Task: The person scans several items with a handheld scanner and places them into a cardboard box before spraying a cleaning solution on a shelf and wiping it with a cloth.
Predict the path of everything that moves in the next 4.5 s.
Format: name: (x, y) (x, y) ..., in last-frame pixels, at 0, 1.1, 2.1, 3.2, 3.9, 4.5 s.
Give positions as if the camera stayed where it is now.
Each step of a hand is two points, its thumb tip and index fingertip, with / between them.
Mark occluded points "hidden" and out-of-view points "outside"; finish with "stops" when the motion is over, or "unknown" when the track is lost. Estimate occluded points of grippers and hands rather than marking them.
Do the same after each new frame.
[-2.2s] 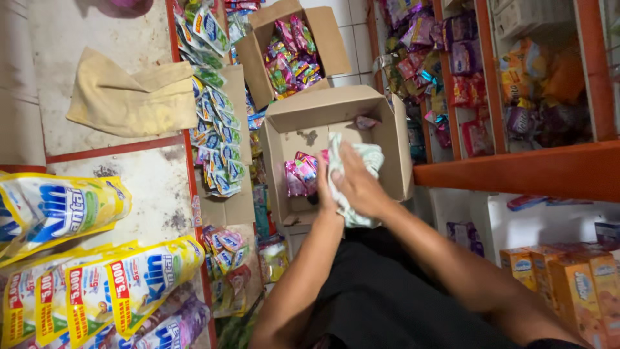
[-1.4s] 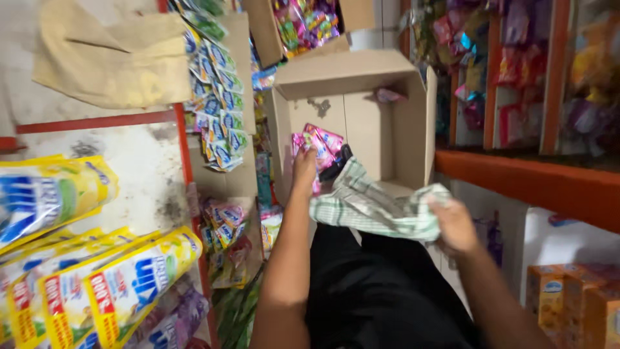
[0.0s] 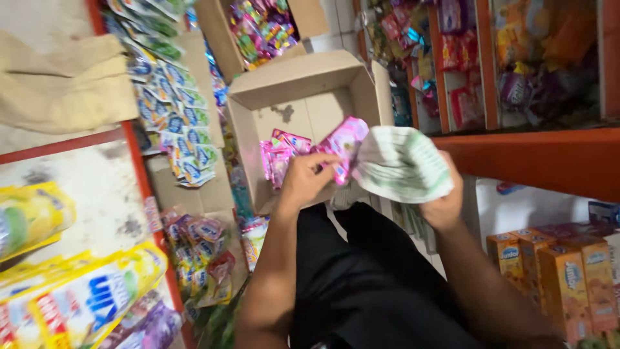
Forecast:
green and white checked cloth: (402, 165) (317, 164) (349, 173) (321, 172) (352, 55) (347, 83)
pink Klin detergent pouch: (341, 148) (345, 152) (266, 153) (263, 147) (269, 173) (263, 174)
left hand: (334, 168)/(339, 159) (288, 156)/(311, 131) (254, 141)/(268, 117) (225, 148)/(255, 121) (253, 160)/(261, 152) (259, 167)/(283, 154)
right hand: (408, 180)/(413, 150) (293, 212)/(283, 153) (347, 168)/(341, 160) (318, 200)/(303, 171) (330, 93)/(334, 77) (275, 195)/(267, 168)

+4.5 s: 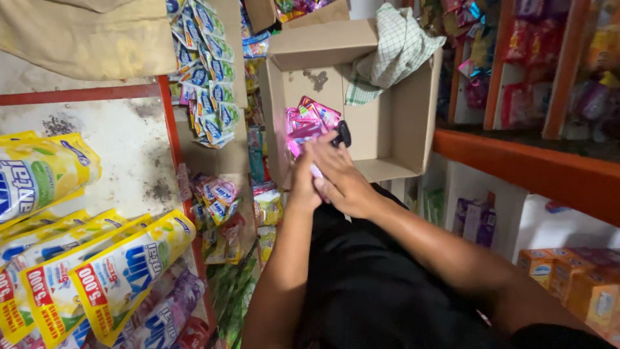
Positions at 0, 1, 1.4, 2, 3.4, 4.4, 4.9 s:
black handheld barcode scanner: (341, 134) (335, 126) (398, 122) (414, 198) (285, 293) outside outside
pink Klin detergent pouch: (305, 155) (294, 154) (297, 165) (319, 158) (301, 348) outside outside
left hand: (300, 146)/(326, 135) (301, 168)/(302, 143) (292, 168)/(307, 137) (322, 154)/(322, 130) (262, 317)/(307, 312) outside outside
right hand: (320, 182)/(314, 151) (334, 133)/(347, 122) (404, 135)/(403, 114) (401, 231)/(440, 186) (293, 328)/(275, 312) outside outside

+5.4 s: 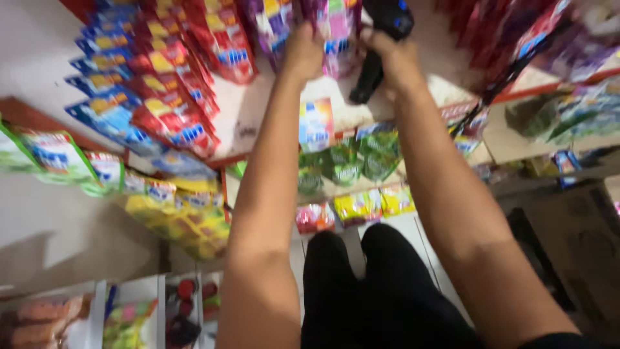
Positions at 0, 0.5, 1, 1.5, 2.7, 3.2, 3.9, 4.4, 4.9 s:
black handheld barcode scanner: (385, 29) (390, 30) (502, 157) outside outside outside outside outside outside
pink Klin detergent pouch: hidden hidden hidden hidden (549, 224) (590, 233) outside outside outside
left hand: (320, 27)/(318, 28) (319, 32)/(313, 34) (454, 126)/(448, 130) outside (557, 236)/(539, 217) (601, 243)/(590, 232) outside outside outside
right hand: (368, 36)/(368, 31) (371, 35)/(369, 28) (483, 171)/(481, 164) outside outside outside outside outside outside

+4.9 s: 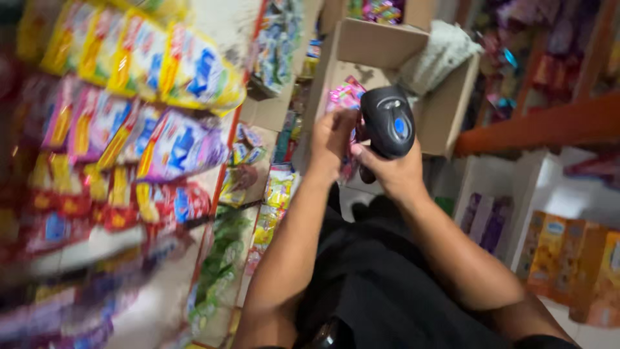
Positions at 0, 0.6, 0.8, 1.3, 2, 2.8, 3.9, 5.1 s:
black handheld barcode scanner: (387, 124) (294, 256) (230, 299) (115, 286) (120, 283) (107, 285) (388, 199) (422, 122)
pink Klin detergent pouch: (353, 145) (286, 279) (233, 322) (115, 309) (120, 301) (108, 298) (126, 301) (126, 301)
left hand: (350, 112)/(357, 115) (259, 293)/(262, 283) outside/(218, 340) (98, 315)/(100, 315) (102, 320)/(95, 323) (89, 298)/(80, 299) (343, 223)/(345, 225) (355, 118)/(335, 118)
right hand: (352, 146)/(368, 116) (292, 285)/(283, 259) (239, 329)/(228, 304) (119, 304)/(115, 296) (132, 298)/(124, 290) (114, 298)/(113, 293) (378, 216)/(380, 213) (412, 122)/(411, 124)

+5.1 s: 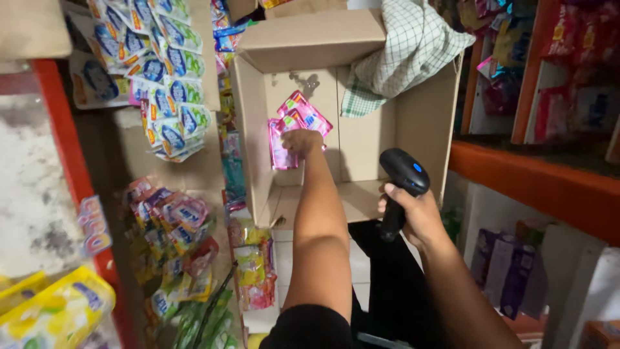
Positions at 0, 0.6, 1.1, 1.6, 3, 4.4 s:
black handheld barcode scanner: (403, 179) (412, 237) (421, 247) (434, 260) outside outside
pink Klin detergent pouch: (293, 131) (316, 165) (325, 165) (332, 178) outside outside
left hand: (312, 131)/(286, 136) (316, 170)/(331, 136) (320, 166)/(349, 124) (288, 163)/(353, 140) outside outside
right hand: (388, 186)/(388, 179) (397, 267)/(402, 246) (400, 278)/(407, 261) (407, 292)/(413, 270) outside outside

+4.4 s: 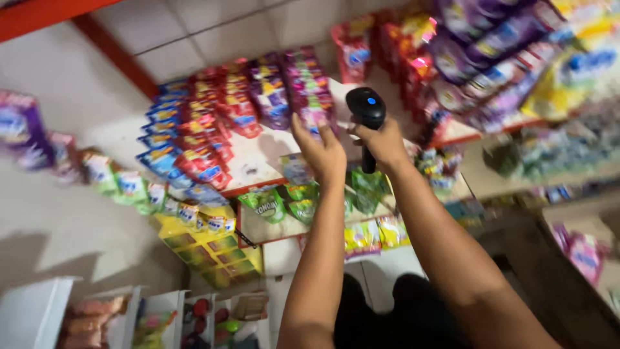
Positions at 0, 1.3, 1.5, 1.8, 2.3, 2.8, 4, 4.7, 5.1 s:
black handheld barcode scanner: (366, 113) outside outside outside outside outside (507, 178) (355, 116) (354, 113)
pink Klin detergent pouch: (317, 118) hidden hidden hidden hidden hidden (319, 106) stops
pink Klin detergent pouch: (586, 255) (596, 250) (589, 249) (574, 257) outside outside (459, 172) (325, 124) (320, 124)
left hand: (321, 127)/(295, 119) (594, 281)/(564, 257) (585, 280)/(566, 246) (568, 275)/(562, 260) outside outside (429, 181)/(432, 186) (309, 121)/(309, 121) (303, 120)/(301, 116)
right hand: (352, 132)/(352, 124) outside outside outside outside outside (481, 190)/(493, 176) (343, 131)/(347, 124) (338, 123)/(343, 118)

